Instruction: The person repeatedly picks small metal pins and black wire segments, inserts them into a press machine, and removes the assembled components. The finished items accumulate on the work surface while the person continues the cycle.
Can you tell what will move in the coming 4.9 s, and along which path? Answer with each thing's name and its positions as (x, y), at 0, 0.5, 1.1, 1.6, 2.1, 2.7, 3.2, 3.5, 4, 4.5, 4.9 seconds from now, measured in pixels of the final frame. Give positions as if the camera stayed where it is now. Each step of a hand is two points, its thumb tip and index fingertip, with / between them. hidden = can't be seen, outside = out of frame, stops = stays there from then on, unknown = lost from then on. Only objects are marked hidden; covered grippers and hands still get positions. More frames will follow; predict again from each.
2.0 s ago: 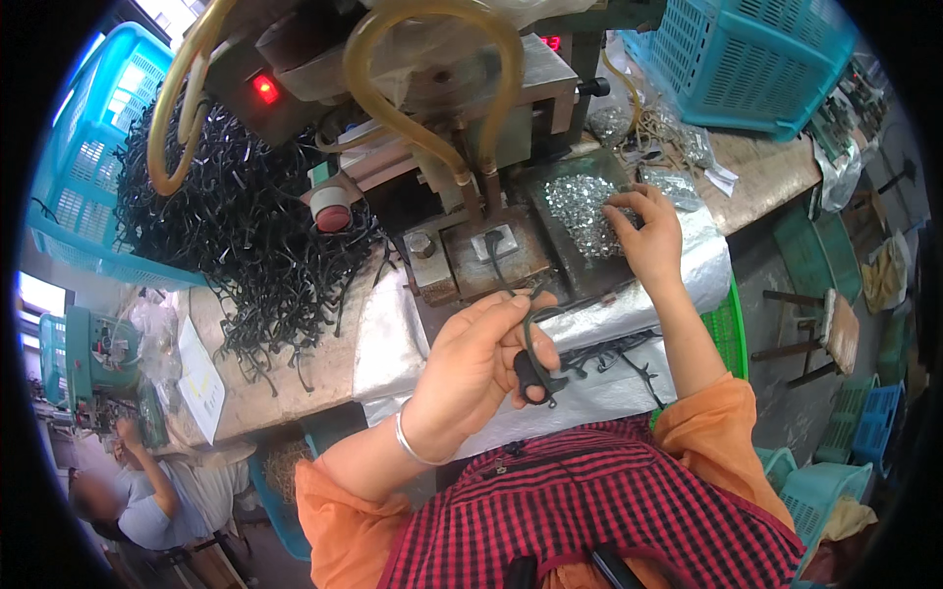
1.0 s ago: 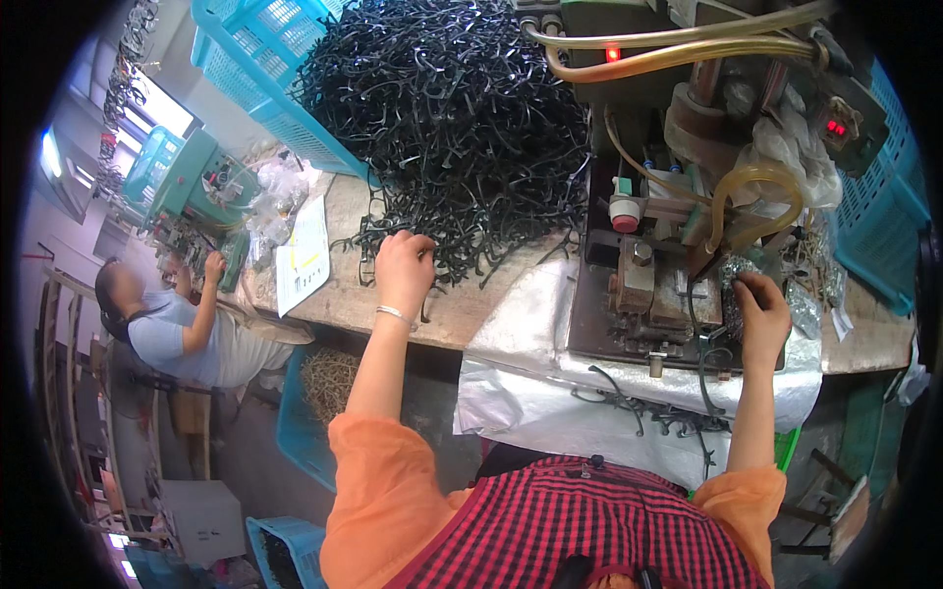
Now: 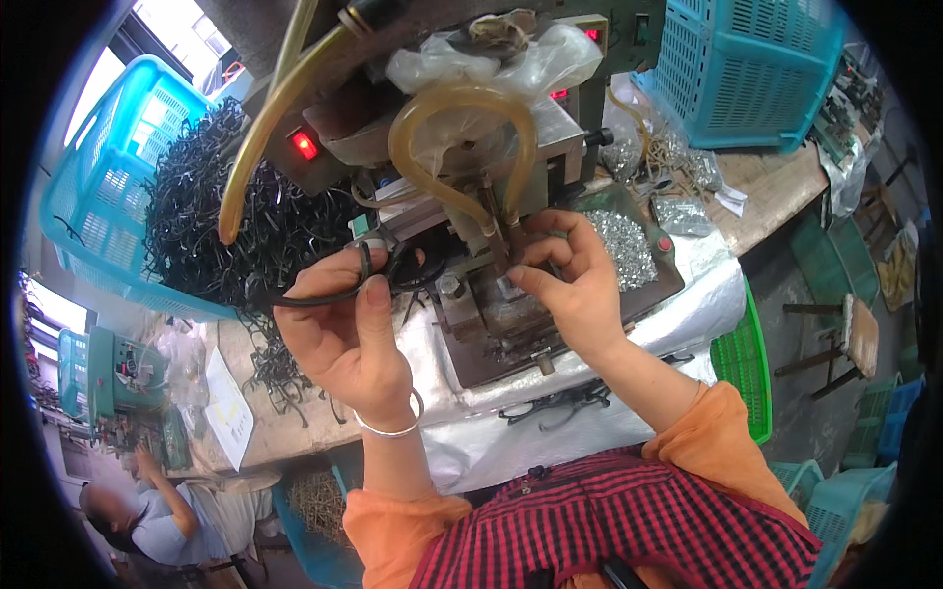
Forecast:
black wire segment: (354, 290) (489, 326) (565, 353) (551, 342) hidden hidden hidden hidden hidden hidden hidden
black wire segment: hidden hidden hidden hidden hidden (355, 301) (369, 258) (364, 257) (344, 326) (393, 334) (351, 325)
left hand: (375, 274)/(335, 268) (482, 336)/(469, 334) (561, 349)/(562, 342) (435, 349)/(423, 338) (346, 279)/(333, 289) (370, 288)/(353, 288) (424, 229)/(395, 228) (382, 240)/(352, 237) (328, 310)/(325, 291) (350, 328)/(358, 314) (328, 314)/(322, 296)
right hand: (515, 270)/(532, 218) (568, 288)/(560, 243) (636, 230)/(640, 223) (629, 235)/(628, 225) (615, 223)/(612, 213) (563, 232)/(570, 183) (559, 236)/(572, 179) (512, 260)/(525, 210) (614, 234)/(620, 227) (612, 226)/(608, 217) (520, 266)/(528, 223)

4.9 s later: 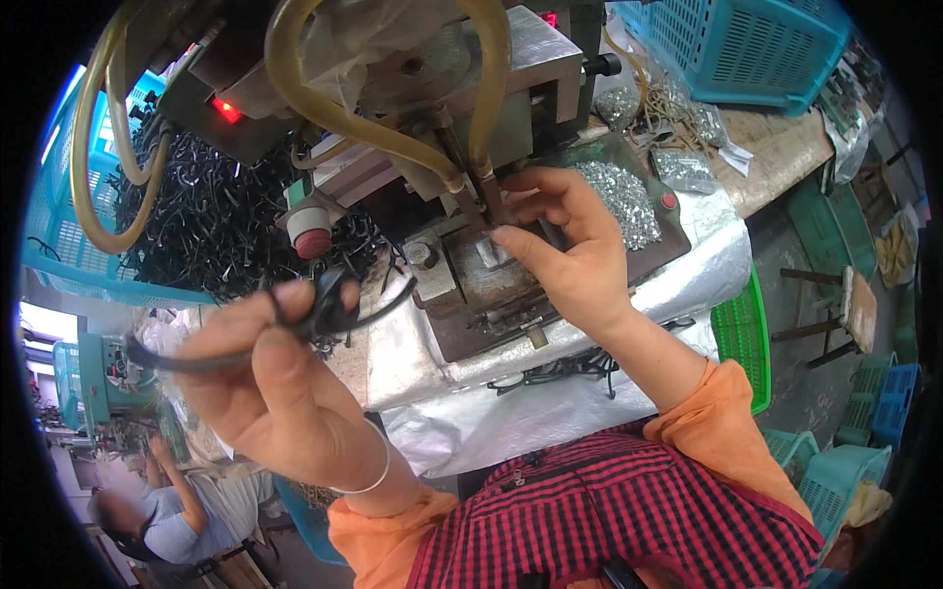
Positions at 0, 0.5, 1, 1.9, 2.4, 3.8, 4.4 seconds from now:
black wire segment: (287, 336) (344, 325) (540, 343) (543, 339) (543, 339) hidden hidden
left hand: (262, 323)/(253, 302) (335, 302)/(318, 295) (543, 316)/(544, 319) (284, 306)/(280, 302) (310, 243)/(309, 254) (546, 343)/(555, 325) (336, 300)/(324, 298)
right hand: (501, 235)/(507, 184) (525, 264)/(517, 183) (661, 181)/(668, 154) (610, 236)/(606, 222) (574, 226)/(569, 208) (633, 193)/(633, 185) (593, 205)/(591, 192)

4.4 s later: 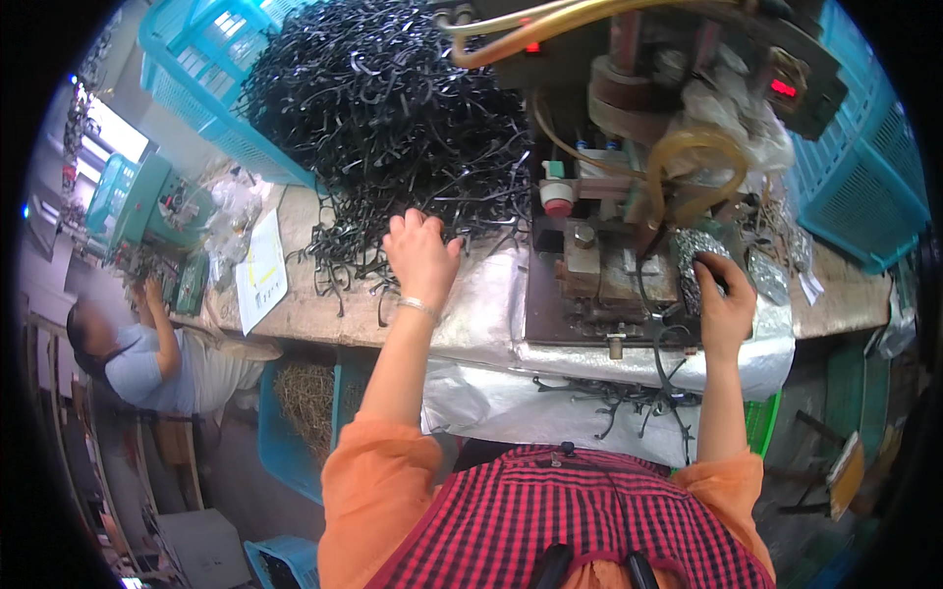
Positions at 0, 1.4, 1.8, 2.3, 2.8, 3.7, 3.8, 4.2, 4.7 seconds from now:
black wire segment: hidden (648, 332) (664, 343) (656, 338) (656, 338) hidden hidden hidden hidden
black wire segment: hidden hidden hidden hidden hidden (615, 321) (615, 323) (668, 346) (656, 339)
left hand: (451, 238)/(441, 230) (632, 339)/(657, 334) (647, 347)/(666, 334) (494, 183)/(493, 178) (441, 179)/(438, 179) (639, 342)/(649, 337) (641, 341)/(656, 335) (654, 351)/(665, 335) (415, 192)/(409, 182)
right hand: (702, 270)/(705, 260) (714, 286)/(722, 278) (699, 280)/(699, 266) (711, 270)/(715, 259) (714, 298)/(715, 285) (708, 286)/(715, 274) (712, 282)/(719, 274) (738, 269)/(738, 264) (716, 281)/(720, 269)

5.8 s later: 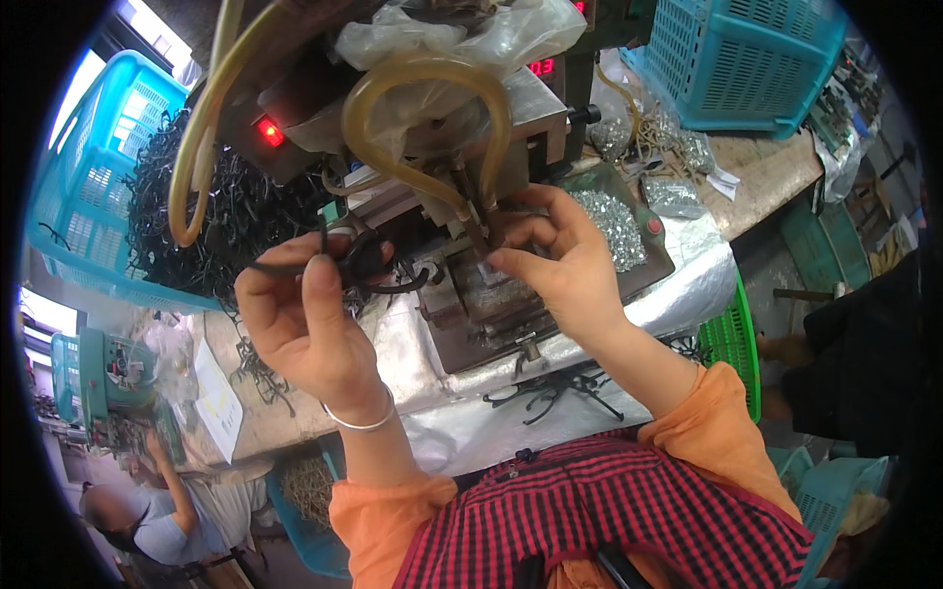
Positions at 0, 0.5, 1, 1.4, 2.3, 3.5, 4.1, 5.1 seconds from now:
black wire segment: (339, 275) (525, 341) (567, 331) (552, 325) hidden hidden hidden hidden
black wire segment: hidden hidden hidden hidden (328, 279) (535, 340) (535, 340) hidden
left hand: (311, 268)/(303, 259) (528, 342)/(532, 333) (535, 354)/(538, 337) (333, 271)/(338, 263) (309, 287)/(292, 269) (304, 331)/(294, 323) (299, 278)/(296, 268) (525, 345)/(540, 332)
right hand: (499, 260)/(505, 196) (611, 228)/(618, 218) (616, 216)/(616, 208) (594, 228)/(593, 217) (497, 256)/(507, 196) (626, 228)/(626, 215) (598, 256)/(597, 241) (607, 232)/(610, 220)

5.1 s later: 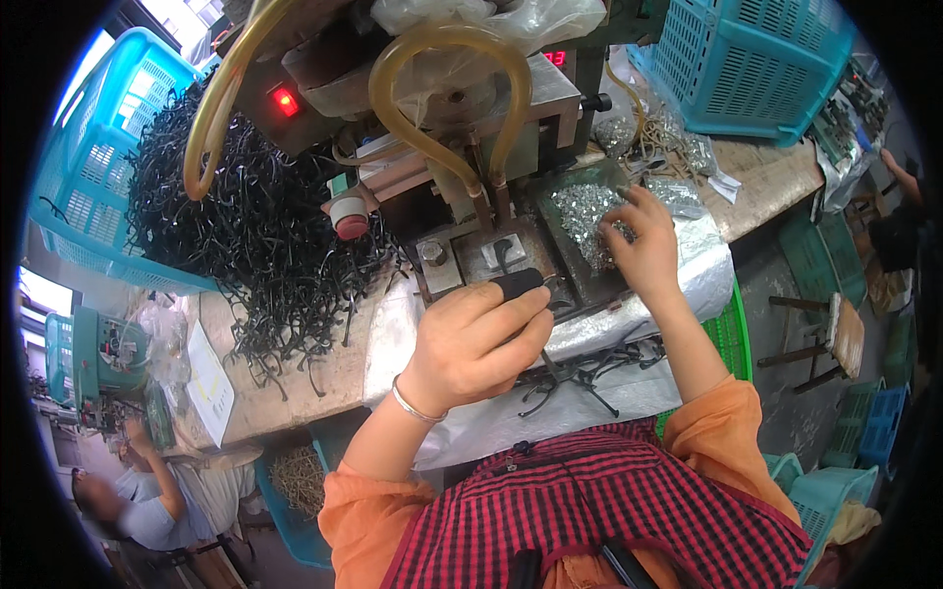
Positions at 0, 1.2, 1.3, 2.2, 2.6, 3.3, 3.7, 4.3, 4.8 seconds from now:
black wire segment: hidden hidden hidden hidden (341, 317) (326, 246) (508, 322) (604, 302) (588, 295)
left hand: (526, 333)/(542, 319) (301, 277)/(303, 271) (299, 275)/(301, 271) (353, 303)/(326, 296) (347, 310)/(337, 304) (339, 244)/(304, 235) (497, 343)/(506, 335) (555, 335)/(555, 321) (378, 334)/(360, 326)
right hand: (609, 229)/(612, 217) (638, 243)/(638, 233) (635, 248)/(633, 237) (549, 229)/(550, 201) (581, 241)/(580, 225) (507, 241)/(516, 193) (551, 242)/(543, 206) (616, 218)/(617, 209) (621, 213)/(621, 200)

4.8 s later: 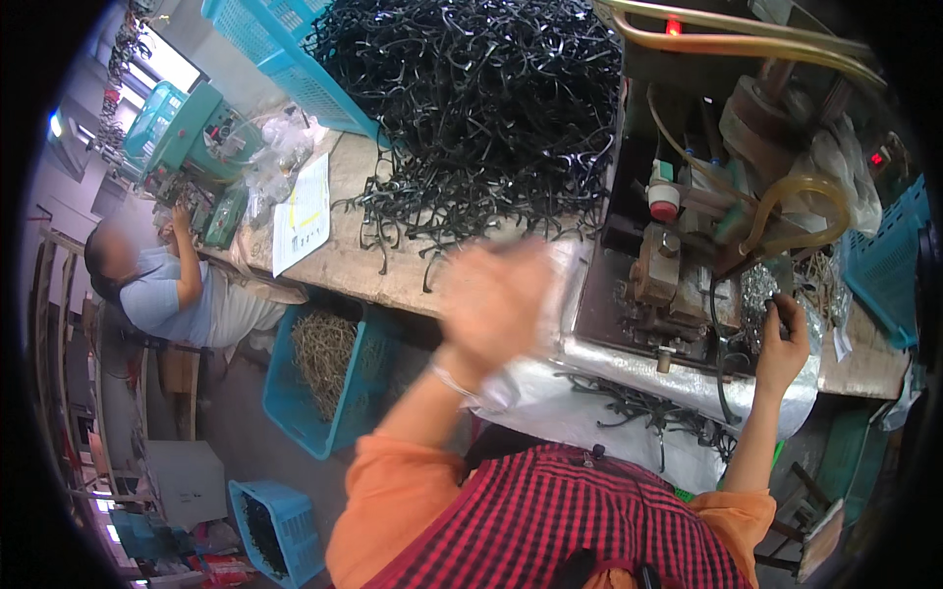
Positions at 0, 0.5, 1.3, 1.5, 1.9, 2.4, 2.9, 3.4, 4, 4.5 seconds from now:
black wire segment: hidden hidden (661, 234) (713, 370) (712, 364) (717, 360) (717, 360) (717, 360) hidden hidden
black wire segment: hidden hidden hidden hidden hidden hidden hidden (608, 200) (699, 359) (716, 363)
left hand: (557, 275)/(548, 257) (440, 238)/(440, 228) (664, 240)/(682, 221) (711, 333)/(722, 365) (717, 324)/(738, 349) (558, 247)/(566, 233) (497, 175)/(490, 176) (605, 198)/(598, 171) (689, 360)/(707, 353) (702, 368)/(723, 361)
right hand: (772, 307)/(778, 297) (772, 328)/(776, 316) (727, 302)/(747, 252) (762, 319)/(772, 306) (764, 310)/(771, 307) (770, 312)/(774, 304) (768, 334)/(772, 325) (716, 273)/(740, 232) (760, 312)/(768, 309) (782, 309)/(784, 303)

